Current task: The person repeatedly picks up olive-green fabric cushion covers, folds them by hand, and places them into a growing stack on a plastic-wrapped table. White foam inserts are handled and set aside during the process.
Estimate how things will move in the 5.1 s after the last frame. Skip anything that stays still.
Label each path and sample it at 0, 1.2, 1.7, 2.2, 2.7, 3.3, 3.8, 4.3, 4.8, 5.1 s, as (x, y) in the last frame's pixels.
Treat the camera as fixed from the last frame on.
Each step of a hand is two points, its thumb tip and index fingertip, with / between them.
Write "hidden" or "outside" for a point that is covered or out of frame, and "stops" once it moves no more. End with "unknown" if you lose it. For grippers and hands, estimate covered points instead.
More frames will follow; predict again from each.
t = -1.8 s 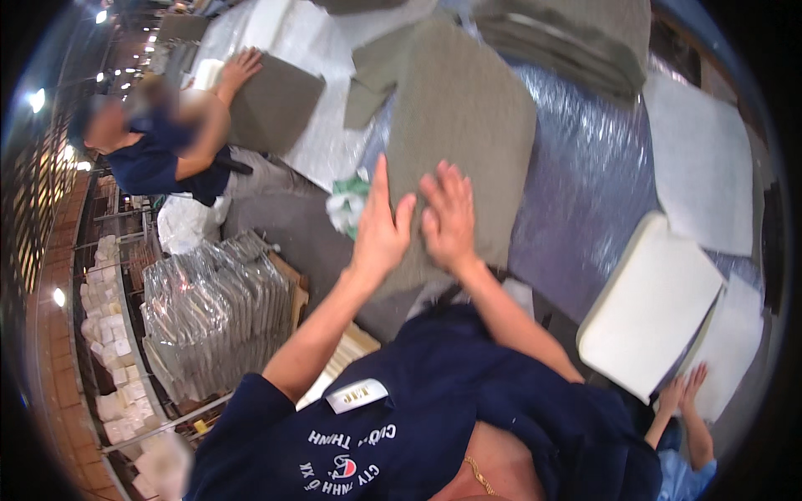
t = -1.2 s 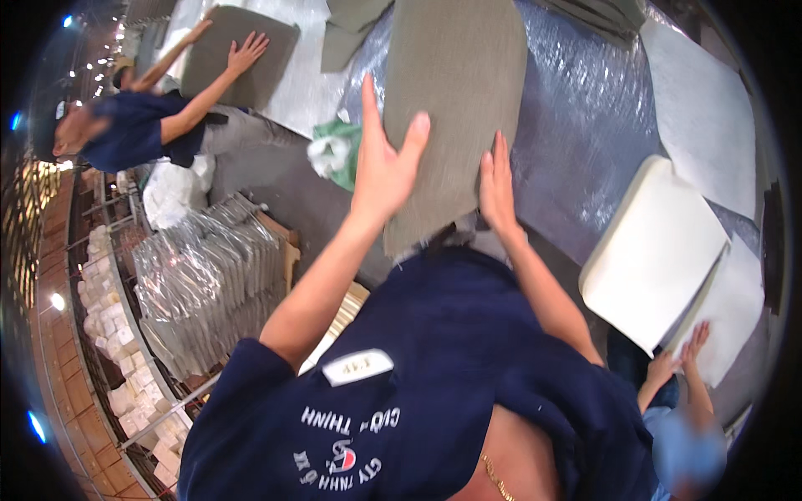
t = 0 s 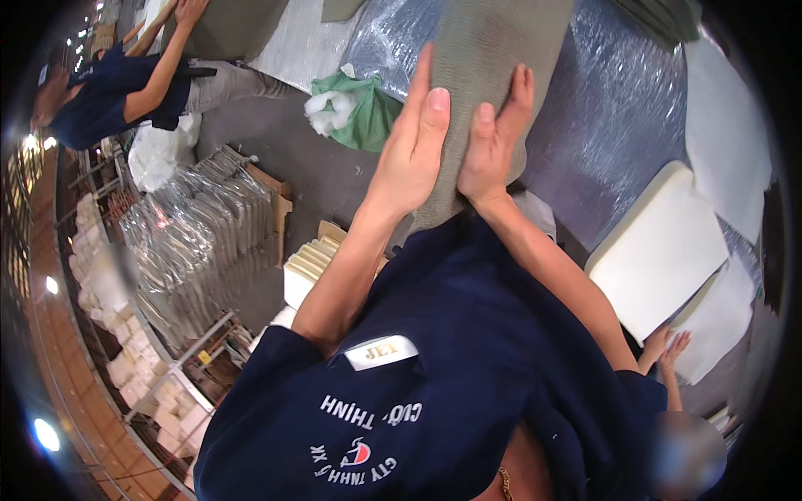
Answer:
olive-green fabric-covered cushion: (482, 75) (472, 70) (580, 77) (583, 79) (584, 107) (558, 99) (570, 99) (553, 94) (524, 105) (513, 111)
left hand: (436, 90)/(427, 51) (425, 116)/(335, 55) (537, 85)/(564, 88) (540, 116)/(538, 75) (560, 222)/(533, 112) (544, 14)/(571, 18) (554, 17)/(565, 11) (542, 2)/(580, 18) (536, 33)/outside (512, 42)/outside
right hand: (476, 107)/(521, 70) (489, 125)/(514, 95) (598, 149)/(612, 98) (589, 155)/(602, 96) (627, 120)/(632, 77) (604, 32)/(618, 2) (620, 34)/(627, 4) (619, 34)/outside (573, 42)/(555, 1) (689, 80)/(655, 8)

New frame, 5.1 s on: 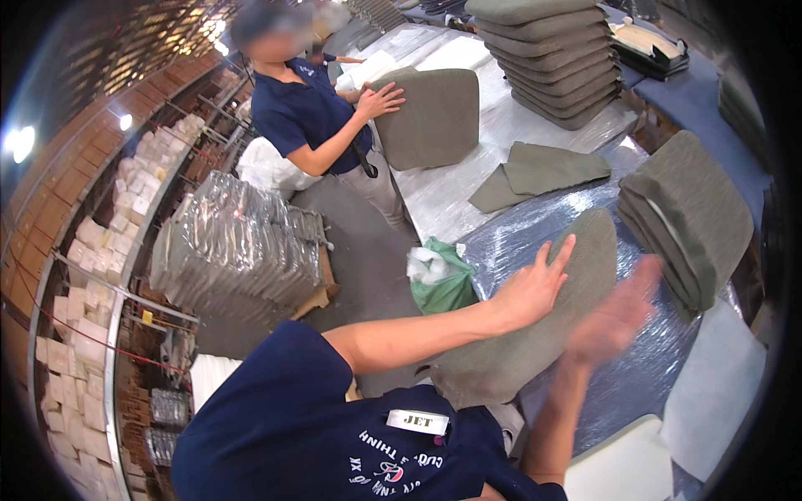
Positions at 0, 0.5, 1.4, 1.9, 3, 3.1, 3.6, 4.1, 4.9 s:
olive-green fabric-covered cushion: (539, 319) (545, 317) (566, 339) (556, 309) (519, 304) (526, 302) (569, 329) (556, 319) (531, 310)
left hand: (560, 280)/(565, 235) (554, 290)/(561, 233) (573, 295)/(589, 307) (547, 318)/(547, 272) (512, 303)/(505, 237) (525, 311)/(521, 243) (630, 229)/(641, 243) (617, 238)/(612, 209) (597, 243)/(607, 200)
right hand: (648, 314)/(648, 270) (612, 315)/(627, 298) (597, 337)/(602, 319) (567, 312)/(582, 304) (546, 337)/(560, 332) (557, 335)/(566, 333) (632, 200)/(652, 191) (633, 230)/(647, 207) (564, 337)/(570, 334)

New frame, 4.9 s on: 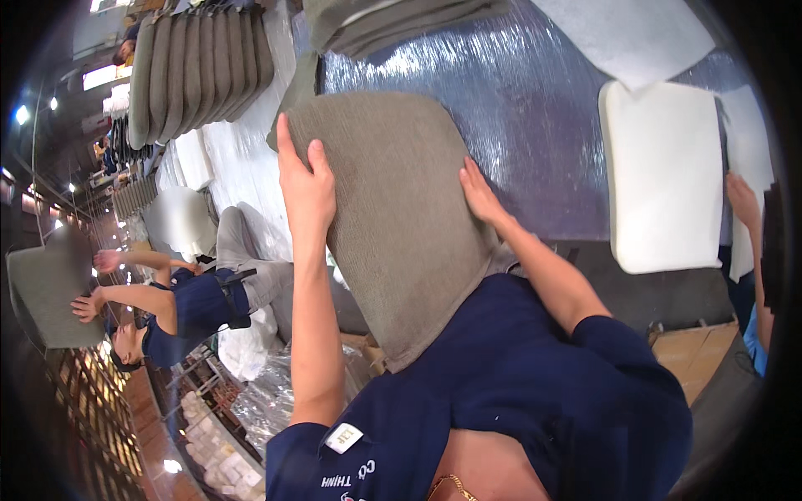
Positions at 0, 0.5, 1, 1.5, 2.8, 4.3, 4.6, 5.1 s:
olive-green fabric-covered cushion: (395, 213) (395, 206) (447, 170) (438, 173) (421, 161) (410, 154) (445, 196) (459, 188)
left hand: (319, 134)/(278, 109) (371, 181)/(285, 107) (446, 285)/(431, 215) (369, 66)/(397, 55) (376, 84)/(350, 69) (432, 275)/(407, 226) (393, 291)/(391, 251) (393, 274)/(372, 248)
right hand: (458, 168)/(464, 154) (392, 89)/(406, 52) (482, 162)/(470, 121) (330, 16)/outside (460, 123)/(457, 122) (362, 27)/(368, 22) (534, 82)/(539, 94) (531, 100)/(509, 95)

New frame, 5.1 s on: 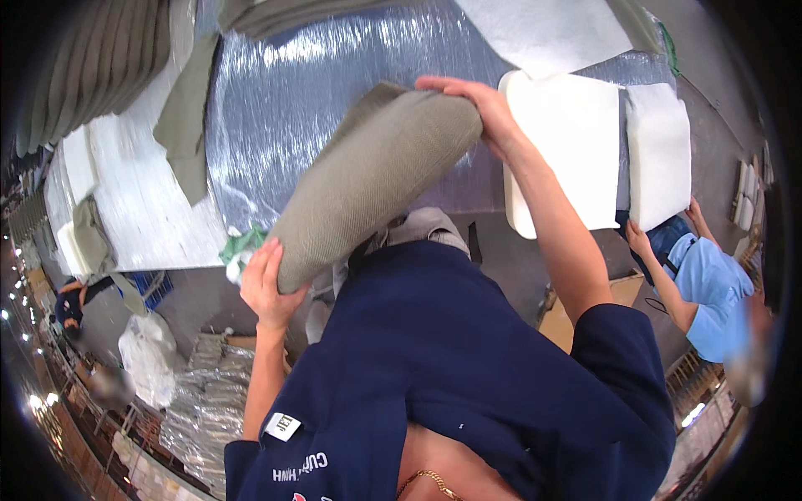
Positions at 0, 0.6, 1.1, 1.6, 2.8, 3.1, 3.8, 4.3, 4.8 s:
olive-green fabric-covered cushion: (370, 175) (232, 216) (217, 259) (208, 277) (366, 164) (396, 112) (327, 127) (377, 192) (410, 192)
left hand: (301, 269)/(280, 245) (175, 209)/(140, 176) (97, 263)/(112, 250) (108, 299)/(114, 283) (340, 158)/(327, 89) (368, 116)/(396, 106) (299, 178)/(273, 144) (355, 286)/(345, 205) (408, 309)/(374, 203)
right hand: (450, 91)/(425, 85) (277, 226)/(242, 165) (312, 271)/(288, 222) (296, 280)/(273, 235) (377, 220)/(402, 117) (401, 164)/(428, 102) (308, 191)/(315, 129) (400, 248)/(413, 155) (430, 264)/(444, 148)

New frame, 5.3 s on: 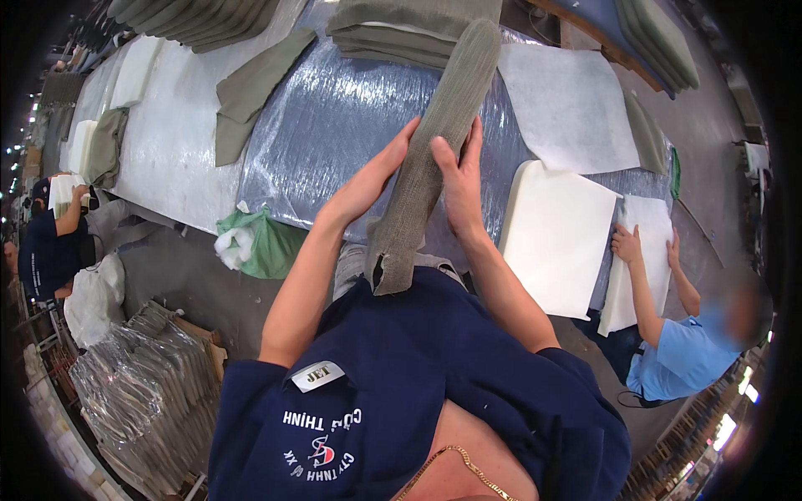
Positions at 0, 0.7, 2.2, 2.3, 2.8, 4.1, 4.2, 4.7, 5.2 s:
olive-green fabric-covered cushion: (435, 150) (404, 140) (276, 172) (267, 173) (259, 187) (324, 166) (323, 173) (295, 201) (265, 206)
left hand: (404, 146)/(415, 122) (402, 154)/(368, 95) (180, 93)/(193, 86) (157, 120)/(170, 108) (138, 178)/(149, 164) (426, 122)/(393, 125) (418, 126)/(394, 129) (373, 230)/(369, 185) (340, 218)/(314, 170)
right hand: (440, 143)/(475, 116) (450, 151)/(446, 141) (330, 220)/(340, 164) (334, 220)/(343, 172) (346, 187)/(347, 163) (422, 155)/(437, 122) (420, 154)/(433, 128) (395, 191)/(391, 182) (345, 180)/(343, 170)

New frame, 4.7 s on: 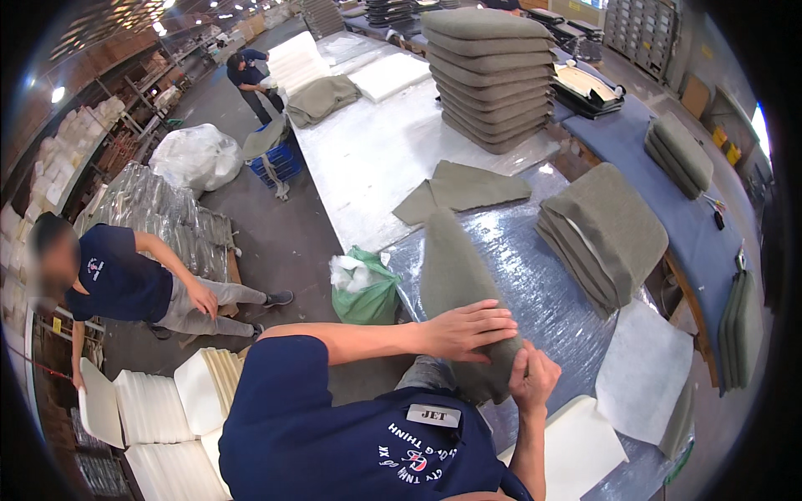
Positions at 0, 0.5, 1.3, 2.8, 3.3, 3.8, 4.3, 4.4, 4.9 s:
olive-green fabric-covered cushion: (464, 301) (451, 287) (491, 289) (500, 349) (537, 353) (502, 314) (489, 321) (490, 321) (508, 322)
left hand: (487, 359)/(515, 333) (481, 336)/(501, 298) (536, 318)/(539, 297) (528, 329)/(521, 327) (542, 327)/(554, 345) (490, 287)/(492, 284) (477, 301)/(488, 262) (481, 309)/(495, 264) (501, 303)/(496, 292)
right hand: (523, 348)/(525, 341) (509, 318)/(513, 312) (557, 331)/(564, 317) (524, 335)/(519, 313) (553, 376)/(567, 354) (505, 313)/(524, 295) (557, 279)/(581, 269) (505, 309)/(530, 293) (506, 338)/(525, 325)

